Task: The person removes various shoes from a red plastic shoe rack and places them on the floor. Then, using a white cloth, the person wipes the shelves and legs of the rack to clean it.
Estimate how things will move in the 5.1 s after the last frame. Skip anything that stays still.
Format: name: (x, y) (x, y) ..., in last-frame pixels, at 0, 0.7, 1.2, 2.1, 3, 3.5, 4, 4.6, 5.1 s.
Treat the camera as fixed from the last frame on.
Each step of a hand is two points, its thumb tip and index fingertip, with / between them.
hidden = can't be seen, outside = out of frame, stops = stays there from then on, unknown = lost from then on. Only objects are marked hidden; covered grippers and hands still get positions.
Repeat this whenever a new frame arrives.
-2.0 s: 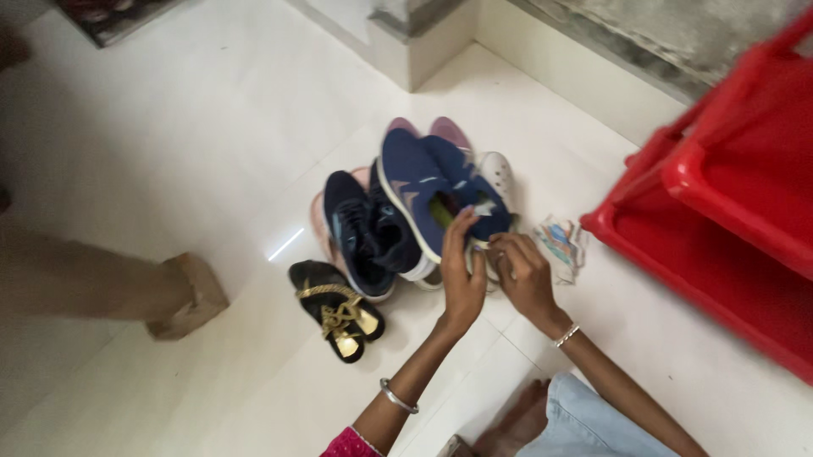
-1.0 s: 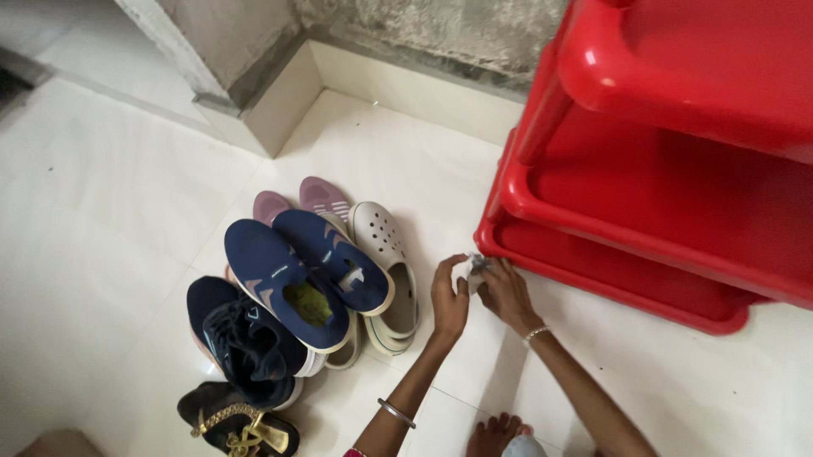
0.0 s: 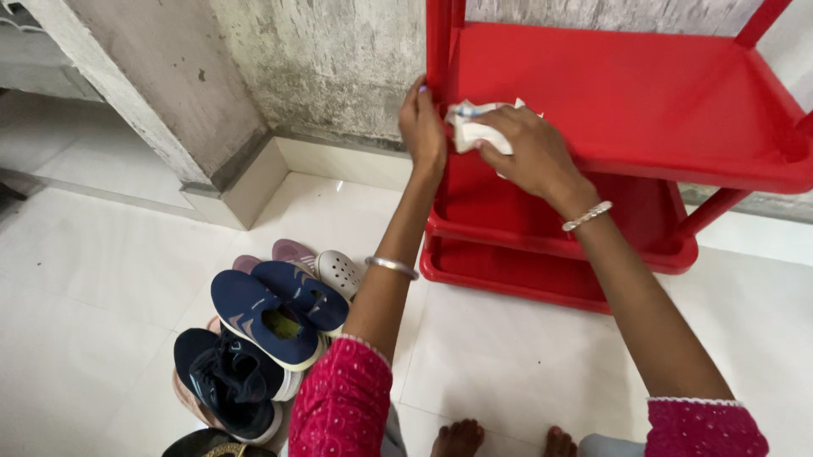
white printed cloth: (483, 128) (443, 124) (585, 136) (723, 156) (801, 129) (706, 130) (784, 87) (542, 96) (724, 94)
left hand: (422, 92)/(425, 77) (400, 94)/(419, 85) (431, 107)/(430, 83) (447, 118)/(414, 53) (617, 124)/(594, 134) (597, 113)/(581, 130) (599, 115)/(578, 134) (511, 94)/(504, 96) (507, 95)/(495, 108)
right hand: (479, 149)/(475, 119) (427, 148)/(425, 116) (568, 112)/(573, 122) (707, 129)/(720, 134) (805, 136)/(811, 129) (673, 155)/(689, 133) (802, 80)/(810, 72) (553, 129)/(534, 112) (711, 112)/(713, 98)

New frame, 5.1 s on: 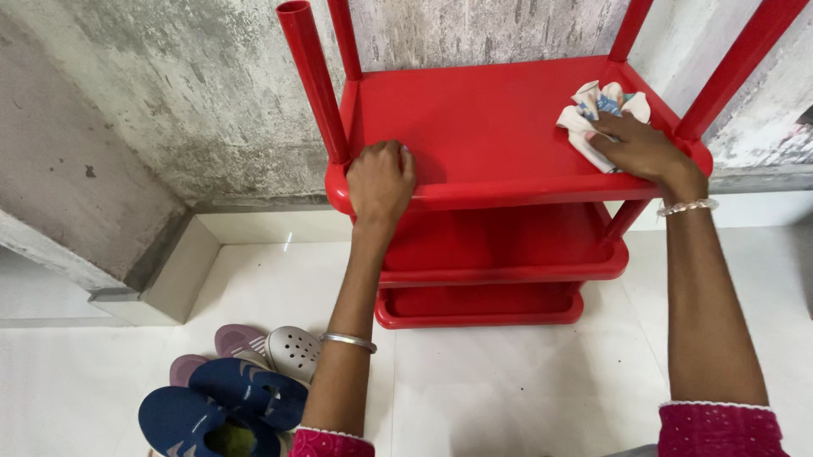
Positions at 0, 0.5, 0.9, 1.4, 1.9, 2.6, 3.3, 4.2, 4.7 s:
white printed cloth: (600, 119) (531, 129) (583, 130) (383, 116) (376, 100) (437, 95) (415, 137) (616, 118) (555, 60)
left hand: (403, 149)/(395, 162) (402, 151)/(395, 165) (399, 150)/(393, 161) (400, 177)/(394, 177) (392, 179)/(383, 166) (382, 177)/(376, 155) (394, 167)/(395, 130) (457, 149)/(439, 133) (469, 161)/(445, 150)
right hand: (592, 137)/(592, 122) (525, 145)/(526, 134) (568, 150)/(574, 142) (381, 148)/(371, 126) (373, 129)/(361, 103) (427, 112)/(423, 99) (398, 152)/(396, 129) (600, 149)/(628, 119) (540, 80)/(562, 52)

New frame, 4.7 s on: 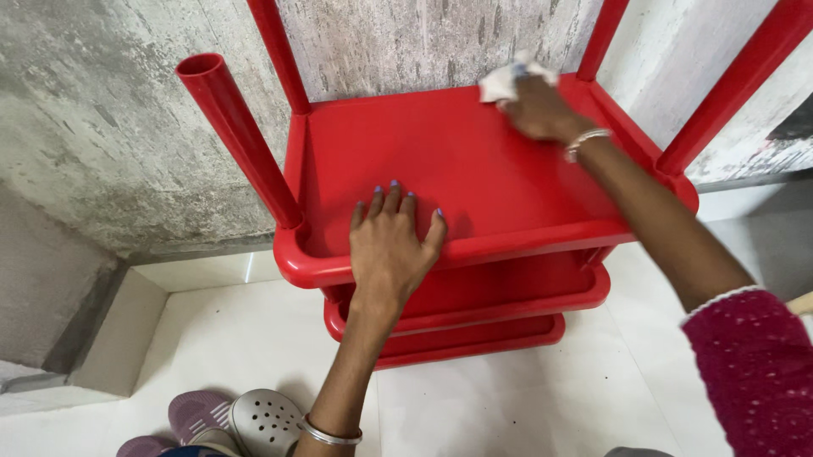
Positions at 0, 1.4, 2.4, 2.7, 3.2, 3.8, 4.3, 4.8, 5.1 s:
white printed cloth: (514, 81) (374, 213) (352, 253) (309, 253) (302, 238) (314, 262) (389, 233) (428, 183) (443, 191)
left hand: (435, 214)/(405, 199) (294, 202)/(332, 180) (218, 251)/(279, 223) (226, 250)/(282, 220) (224, 251)/(275, 226) (237, 241)/(280, 215) (327, 224)/(294, 204) (385, 234)/(380, 213) (451, 234)/(408, 190)
right hand: (501, 104)/(521, 71) (402, 214)/(404, 210) (356, 271)/(373, 231) (326, 268)/(304, 232) (266, 263)/(264, 252) (330, 277)/(302, 263) (405, 224)/(403, 202) (457, 143)/(440, 146) (480, 159)/(456, 156)

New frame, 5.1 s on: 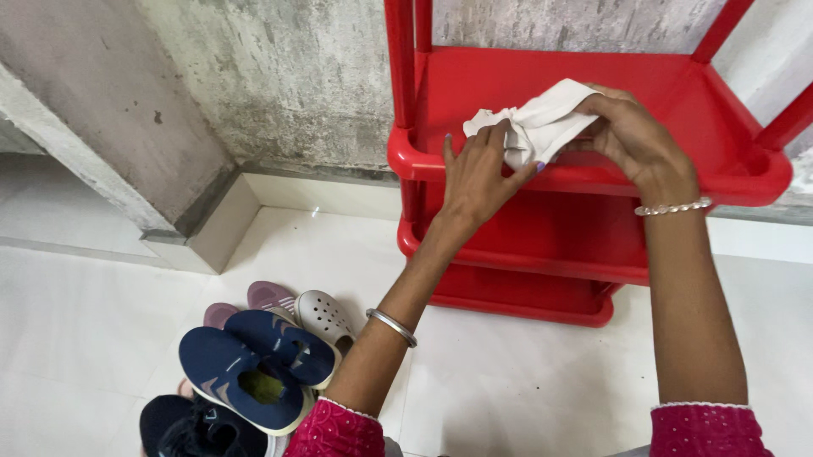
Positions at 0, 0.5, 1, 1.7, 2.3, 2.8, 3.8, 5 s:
white printed cloth: (536, 123) (534, 118) (519, 100) (513, 109) (546, 126) (545, 136) (535, 159) (499, 169)
left hand: (534, 164)/(504, 118) (501, 111)/(488, 95) (456, 102)/(423, 72) (489, 94)/(470, 55) (479, 71)/(507, 100) (504, 80)/(505, 89) (484, 94)/(495, 90) (492, 123)/(505, 107)
right hand: (579, 96)/(555, 94) (596, 95)/(584, 66) (599, 91)/(609, 41) (494, 135)/(517, 113) (630, 44)/(583, 43) (575, 100)/(577, 87) (621, 79)/(623, 111) (573, 124)/(579, 99)

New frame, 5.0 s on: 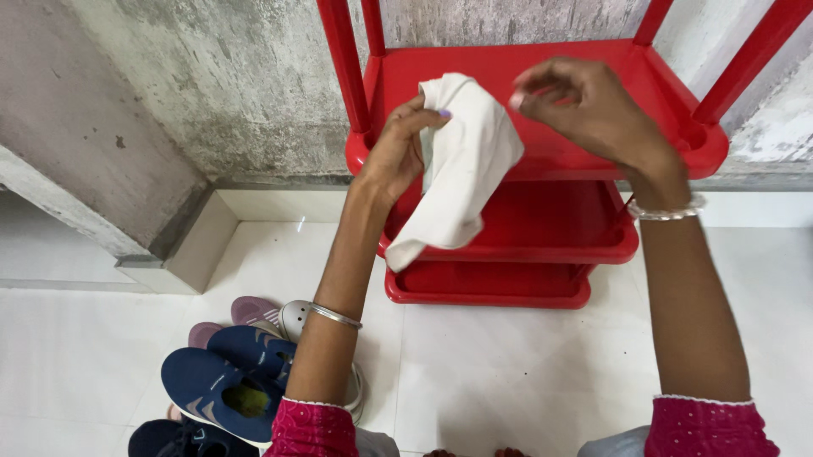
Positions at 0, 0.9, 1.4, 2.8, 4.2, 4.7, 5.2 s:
white printed cloth: (457, 161) (465, 128) (469, 109) (395, 158) (587, 149) (714, 138) (699, 126)
left hand: (445, 118)/(457, 101) (452, 115)/(438, 97) (447, 104)/(452, 97) (350, 134)/(360, 132) (519, 109)/(523, 94) (593, 148)/(580, 145) (599, 166)/(579, 147)
right hand: (519, 112)/(525, 88) (505, 79)/(519, 66) (484, 100)/(486, 94) (398, 178)/(398, 150) (576, 176)/(586, 144) (715, 163)/(714, 139) (690, 141)/(697, 126)

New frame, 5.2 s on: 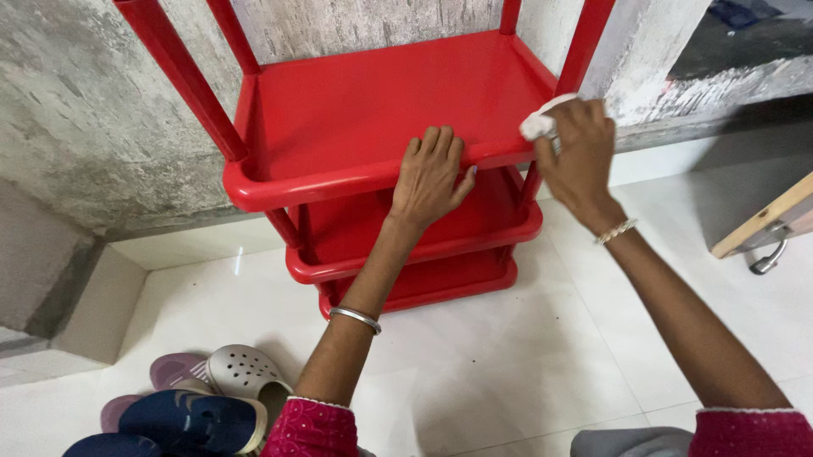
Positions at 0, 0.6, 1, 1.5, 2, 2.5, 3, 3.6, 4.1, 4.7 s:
white printed cloth: (546, 119) (503, 134) (412, 149) (313, 166) (287, 135) (261, 80) (259, 128) (430, 60) (341, 91) (488, 61)
left hand: (470, 167)/(449, 152) (384, 150)/(361, 145) (288, 159)/(287, 162) (289, 158)/(287, 166) (285, 161)/(272, 154) (274, 160)/(267, 162) (264, 161)/(250, 139) (327, 133)/(301, 105) stops
right hand: (541, 134)/(545, 119) (512, 142)/(507, 124) (411, 146)/(423, 143) (316, 167)/(321, 169) (296, 136)/(286, 128) (261, 77)/(252, 54) (270, 152)/(255, 146) (427, 69)/(433, 66) (351, 120)/(338, 107) (474, 90)/(471, 70)

